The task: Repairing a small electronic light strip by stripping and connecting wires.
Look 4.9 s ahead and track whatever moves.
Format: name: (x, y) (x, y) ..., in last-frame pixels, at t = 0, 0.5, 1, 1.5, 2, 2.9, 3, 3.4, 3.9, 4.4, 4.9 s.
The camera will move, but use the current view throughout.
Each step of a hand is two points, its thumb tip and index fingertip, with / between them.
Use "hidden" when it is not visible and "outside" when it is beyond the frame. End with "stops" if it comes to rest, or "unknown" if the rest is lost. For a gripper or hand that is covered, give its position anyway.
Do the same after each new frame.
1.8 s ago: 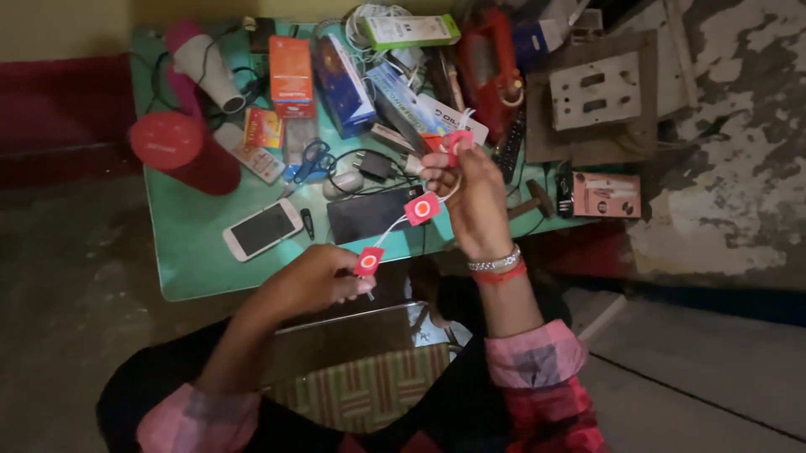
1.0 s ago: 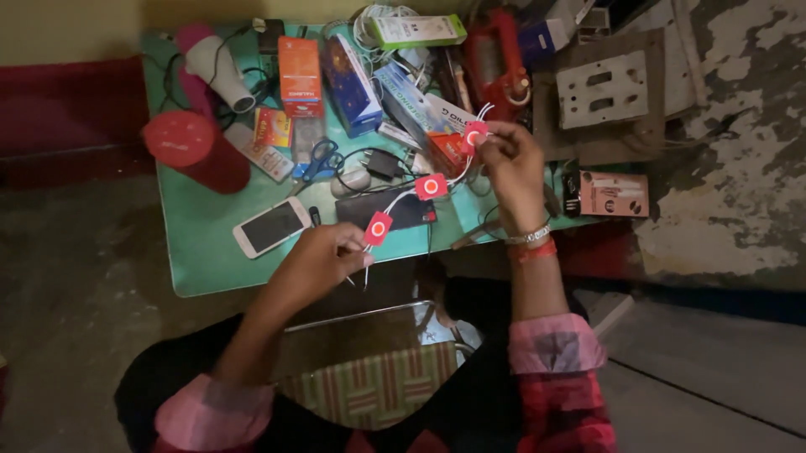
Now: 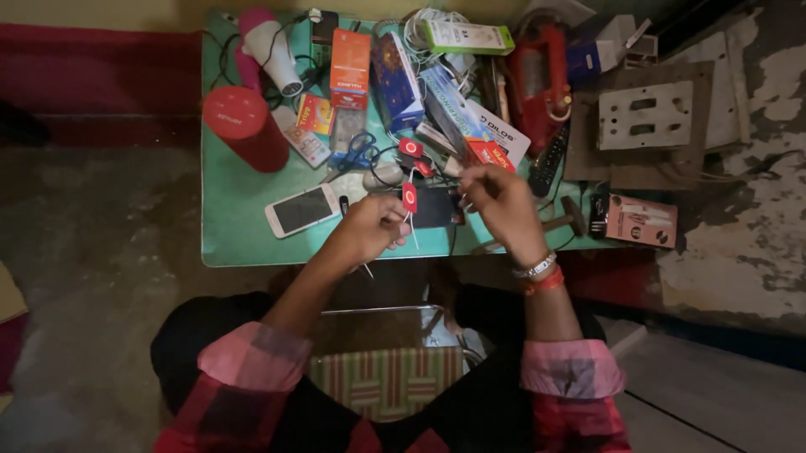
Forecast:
red LED module strip with white wires: (411, 170) (413, 172) (410, 173) (407, 175) (403, 194) (383, 169) (383, 177) (373, 173) (307, 154) (309, 155) (315, 153)
left hand: (407, 229)/(407, 219) (396, 229)/(409, 218) (399, 235)/(404, 220) (396, 240)/(399, 227) (378, 258)/(386, 252) (367, 186)/(379, 182) (371, 186)/(383, 180) (373, 157)/(384, 160) (285, 142)/(302, 136) (272, 145)/(289, 138) (275, 146)/(290, 136)
right hand: (468, 184)/(461, 180) (426, 243)/(420, 245) (430, 242)/(423, 241) (428, 237)/(423, 240) (395, 223)/(404, 229) (416, 170)/(417, 154) (406, 183)/(407, 166) (403, 209)/(406, 199) (388, 169)/(377, 157) (363, 179)/(354, 158) (377, 157)/(380, 147)

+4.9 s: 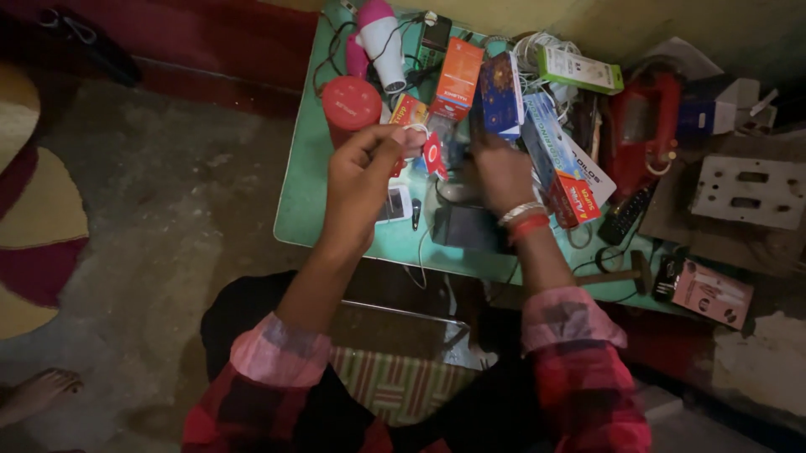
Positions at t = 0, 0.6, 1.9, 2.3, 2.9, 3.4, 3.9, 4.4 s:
red LED module strip with white wires: (432, 152) (460, 163) (458, 216) (458, 219) (454, 224) (454, 223) (460, 233) (466, 233)
blue-handled scissors: hidden (466, 240) (469, 234) (473, 235) (472, 237) (480, 236) stops
left hand: (398, 137)/(412, 130) (439, 153)/(447, 145) (457, 198)/(453, 200) (463, 203)/(458, 208) (459, 201)/(456, 206) (466, 204)/(461, 206) (476, 213)/(475, 214) (478, 211)/(477, 215)
right hand: (467, 167)/(472, 157) (466, 266)/(454, 257) (467, 268)/(449, 249) (472, 266)/(452, 252) (473, 270)/(453, 260) (481, 270)/(461, 261) stops

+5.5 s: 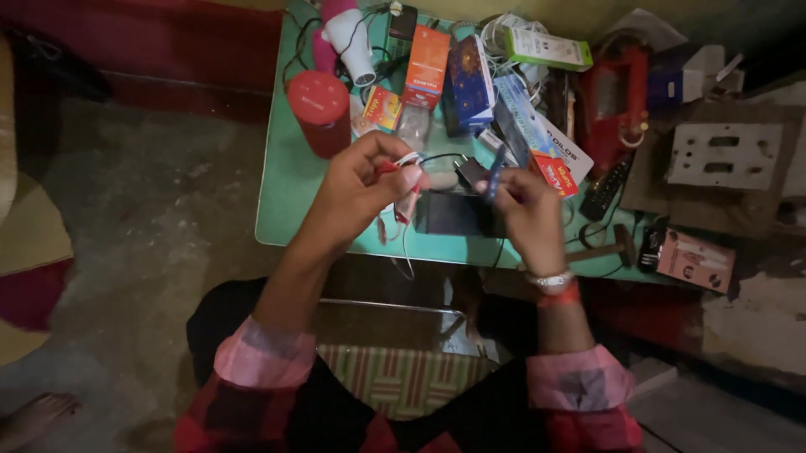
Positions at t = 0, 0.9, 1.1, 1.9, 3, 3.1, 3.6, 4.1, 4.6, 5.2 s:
red LED module strip with white wires: (405, 199) (413, 196) (422, 193) (454, 224) (471, 213) (471, 213) (465, 219) (467, 224) (468, 231) (464, 230)
single red LED module: hidden (377, 177) (390, 181) hidden (408, 195) (407, 195) (406, 197) (403, 197) (401, 201) (397, 201)
blue-handled scissors: (494, 176) (455, 163) (446, 160) stops
left hand: (411, 172)/(411, 163) (411, 181)/(415, 169) (425, 186)/(428, 176) (411, 157)/(420, 154) (448, 198)/(449, 187) (444, 197)/(449, 187) (444, 201)/(445, 194) (445, 202)/(446, 186) (441, 203)/(438, 193) (436, 190)/(433, 174)
right hand: (484, 189)/(487, 181) (446, 153)/(435, 155) (429, 202)/(428, 179) (462, 203)/(452, 198) (455, 203)/(455, 199) (456, 202)/(456, 198) (472, 193)/(465, 193) (470, 198)/(462, 197) (467, 201)/(459, 201) (463, 202)/(455, 203)

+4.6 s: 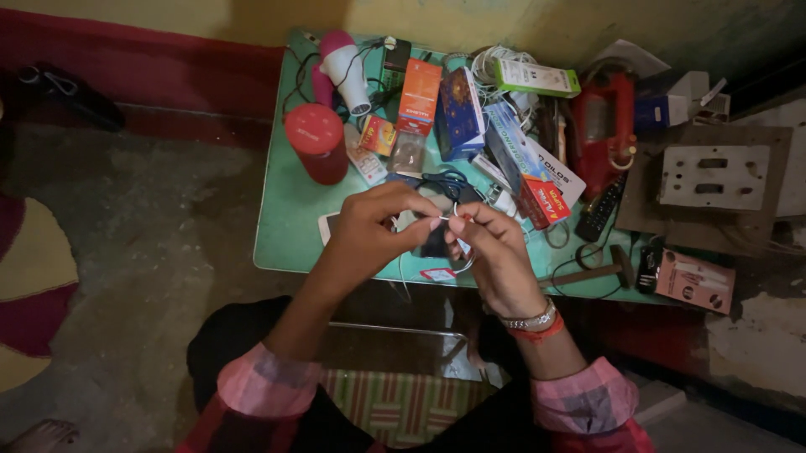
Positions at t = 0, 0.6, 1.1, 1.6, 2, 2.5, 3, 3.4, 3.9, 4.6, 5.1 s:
red LED module strip with white wires: (461, 252) (457, 250) (460, 232) (462, 233) (468, 228) (465, 242) (464, 246) (463, 255) (466, 243) (461, 252) (464, 254)
left hand: (434, 224)/(431, 215) (429, 213)/(426, 197) (436, 222)/(429, 210) (429, 222)/(430, 214) (436, 223)/(439, 212) (445, 234)/(438, 226) (440, 226)/(433, 213) (431, 207)/(440, 189) (435, 231)/(438, 216) (436, 235)/(438, 220) (437, 229)/(444, 214)
right hand: (460, 222)/(453, 223) (456, 223)/(449, 224) (441, 232)/(440, 229) (441, 232)/(441, 226) (449, 225)/(447, 218) (470, 216)/(463, 214) (464, 216)/(458, 214) (459, 230)/(454, 226) (457, 239)/(445, 226) (464, 231)/(445, 228) (460, 229)/(449, 223)

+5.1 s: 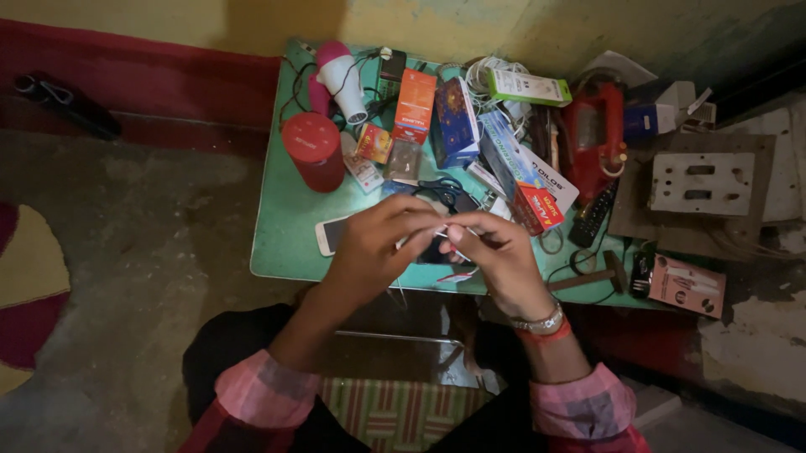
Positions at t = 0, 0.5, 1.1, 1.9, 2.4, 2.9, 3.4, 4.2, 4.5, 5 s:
red LED module strip with white wires: (460, 258) (456, 255) (473, 248) (544, 203) (600, 212) (469, 245) (430, 243) (430, 242) (403, 222) (375, 210)
left hand: (432, 233)/(439, 218) (445, 245)/(443, 234) (425, 222)/(421, 208) (390, 204)/(383, 194) (360, 215)/(364, 202) (432, 227)/(424, 203) (441, 248)/(441, 222) (439, 244)/(429, 236) (415, 225)/(409, 216) (394, 204)/(390, 201)
right hand: (456, 233)/(444, 227) (464, 236)/(455, 230) (489, 218)/(479, 218) (575, 183)/(572, 182) (645, 190)/(643, 184) (485, 225)/(491, 214) (446, 237)/(448, 230) (456, 239)/(459, 237) (578, 186)/(575, 181) (521, 201)/(538, 180)

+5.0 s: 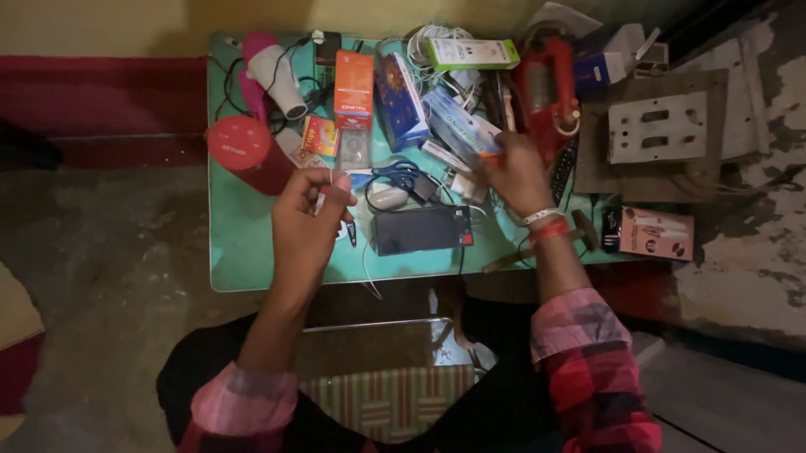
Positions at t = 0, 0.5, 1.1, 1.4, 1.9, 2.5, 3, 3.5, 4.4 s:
red LED module strip with white wires: (327, 193) (329, 194) (228, 165) (254, 175) (301, 185) (327, 191) (328, 189) (331, 189) (343, 200)
long blue and red box: (469, 132) (576, 102) (626, 115) (646, 111) (468, 131) (467, 141) stops
green and white box: (472, 53) (472, 53) (472, 53) (472, 53) (472, 53) (472, 53) (472, 53) (472, 53) (495, 53)
left hand: (346, 183)/(343, 181) (349, 185)/(350, 189) (238, 159)/(242, 161) (272, 170)/(274, 168) (319, 180)/(320, 178) (350, 183)/(350, 184) (353, 179)/(354, 181) (354, 181)/(358, 179) (367, 193)/(368, 192)
right hand: (483, 162)/(497, 137) (590, 129)/(598, 123) (626, 148)/(646, 137) (639, 141)/(659, 133) (495, 172)/(494, 142) (495, 116)/(493, 90) (500, 106)/(496, 91) (502, 89)/(503, 72) (535, 75)/(529, 82)

